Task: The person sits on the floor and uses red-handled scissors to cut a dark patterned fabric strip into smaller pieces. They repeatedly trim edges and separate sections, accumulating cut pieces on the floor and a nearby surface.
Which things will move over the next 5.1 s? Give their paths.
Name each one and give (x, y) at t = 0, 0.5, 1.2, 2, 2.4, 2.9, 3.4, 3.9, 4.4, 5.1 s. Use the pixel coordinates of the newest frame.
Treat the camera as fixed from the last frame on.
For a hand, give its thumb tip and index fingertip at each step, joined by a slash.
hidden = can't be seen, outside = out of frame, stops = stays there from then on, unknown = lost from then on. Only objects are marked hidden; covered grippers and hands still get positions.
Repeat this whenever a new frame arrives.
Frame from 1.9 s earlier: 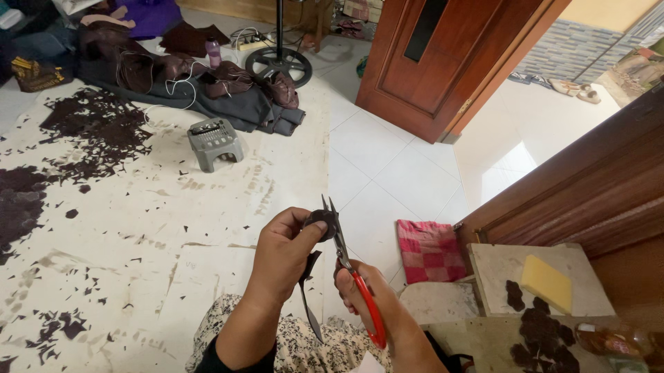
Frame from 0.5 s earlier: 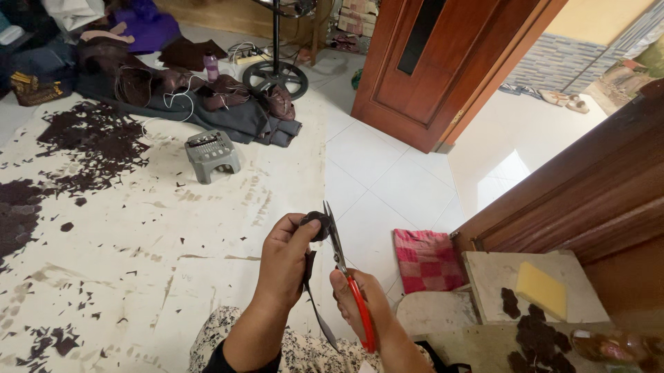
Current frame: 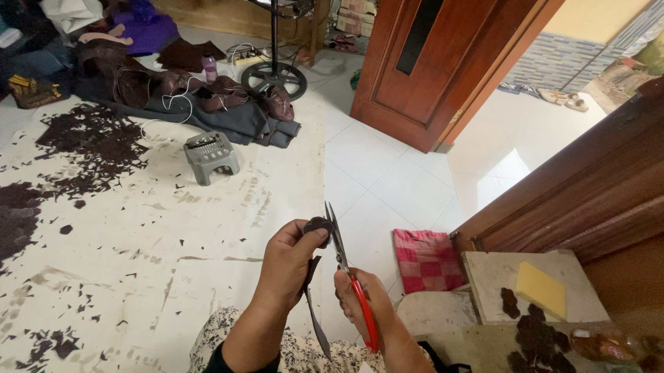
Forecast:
dark patterned fabric strip: (309, 300) (308, 298) (308, 302) (308, 302) (308, 301) (295, 303) (293, 304) (297, 308) (306, 313) (305, 309)
left hand: (321, 230)/(323, 233) (313, 227)/(315, 227) (320, 232)/(322, 235) (319, 233)/(320, 239) (316, 230)/(319, 230) (313, 236)/(315, 239) (311, 237)/(312, 242) (321, 240)/(325, 244) (334, 238)/(338, 243) (331, 241)/(339, 248)
right hand: (339, 270)/(339, 295) (339, 272)/(340, 300) (333, 278)/(336, 300) (334, 277)/(340, 301) (334, 276)/(340, 300) (331, 282)/(336, 303) (330, 283)/(341, 307) (337, 281)/(338, 301) (339, 274)/(340, 298) (345, 273)/(342, 297)

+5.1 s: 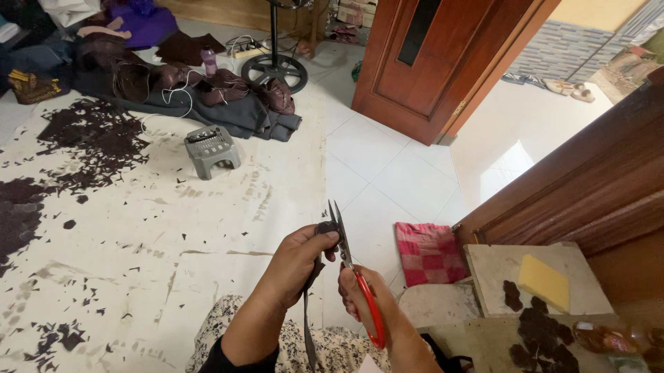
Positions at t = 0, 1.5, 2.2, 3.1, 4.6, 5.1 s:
red-handled scissors: (352, 267) (348, 270) (384, 260) hidden (350, 246) (337, 258)
dark patterned fabric strip: (306, 303) (309, 294) (309, 312) (309, 289) (303, 209) (307, 229)
small dark flower-shaped fabric piece: (327, 231) (327, 242) (341, 253) hidden hidden hidden
left hand: (332, 235)/(340, 242) (325, 229)/(330, 232) (338, 240)/(342, 243) (264, 203)/(294, 210) (295, 194)/(300, 193) (307, 210)/(310, 215)
right hand: (346, 267)/(344, 290) (341, 276)/(339, 291) (350, 264)/(355, 261) (539, 340)/(550, 343) (327, 256)/(339, 257) (321, 260)/(325, 267)

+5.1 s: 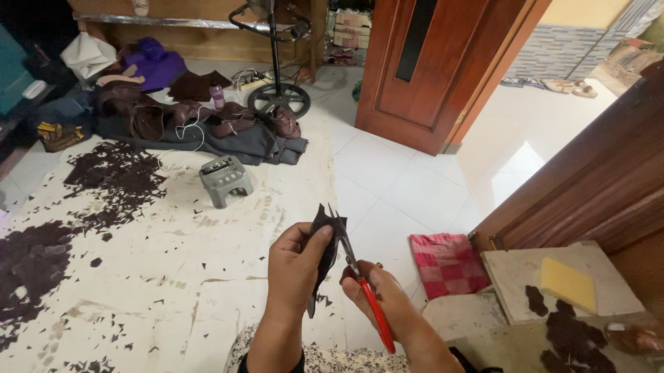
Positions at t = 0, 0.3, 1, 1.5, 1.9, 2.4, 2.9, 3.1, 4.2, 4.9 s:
dark patterned fabric strip: (327, 249) (326, 250) (324, 251) (322, 252) (319, 255) (318, 256) (337, 242) (341, 224) (284, 245) (278, 238)
left hand: (325, 230)/(329, 234) (321, 230)/(322, 239) (319, 229)/(327, 231) (317, 226)/(324, 229) (314, 226)/(324, 231) (313, 229)/(323, 233) (331, 231)/(323, 256) (329, 230)/(358, 234) (328, 224)/(330, 225) (324, 227)/(322, 224)
right hand: (343, 278)/(347, 284) (341, 275)/(343, 290) (344, 275)/(339, 285) (347, 274)/(346, 297) (345, 278)/(343, 294) (346, 281)/(354, 304) (341, 272)/(372, 289) (343, 271)/(364, 290) (342, 271)/(351, 293) (348, 274)/(359, 301)

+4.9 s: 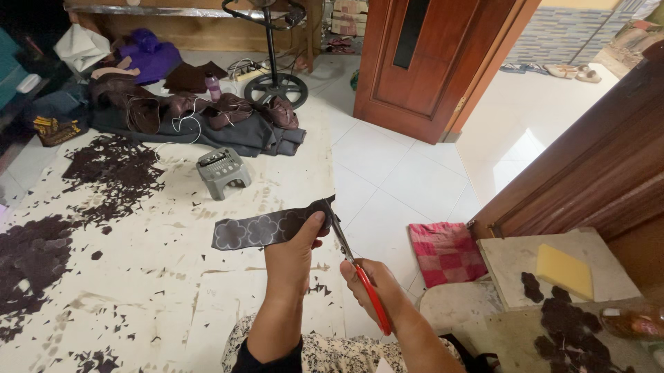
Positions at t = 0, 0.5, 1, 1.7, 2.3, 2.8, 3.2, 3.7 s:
dark patterned fabric strip: (272, 228) (278, 228) (297, 240) (284, 215) (283, 214) (284, 206) (291, 203) (296, 203)
left hand: (317, 216)/(316, 214) (324, 222)/(323, 220) (331, 222)/(332, 222) (322, 227)/(323, 227) (320, 229)/(321, 229) (321, 223)/(323, 206) (318, 228)/(314, 209) (321, 227)/(316, 216)
right hand: (343, 263)/(354, 289) (347, 262)/(349, 283) (346, 255)/(346, 278) (346, 264)/(348, 285) (346, 267)/(354, 287) (345, 266)/(356, 286) (343, 273)/(364, 294) (344, 271)/(355, 289)

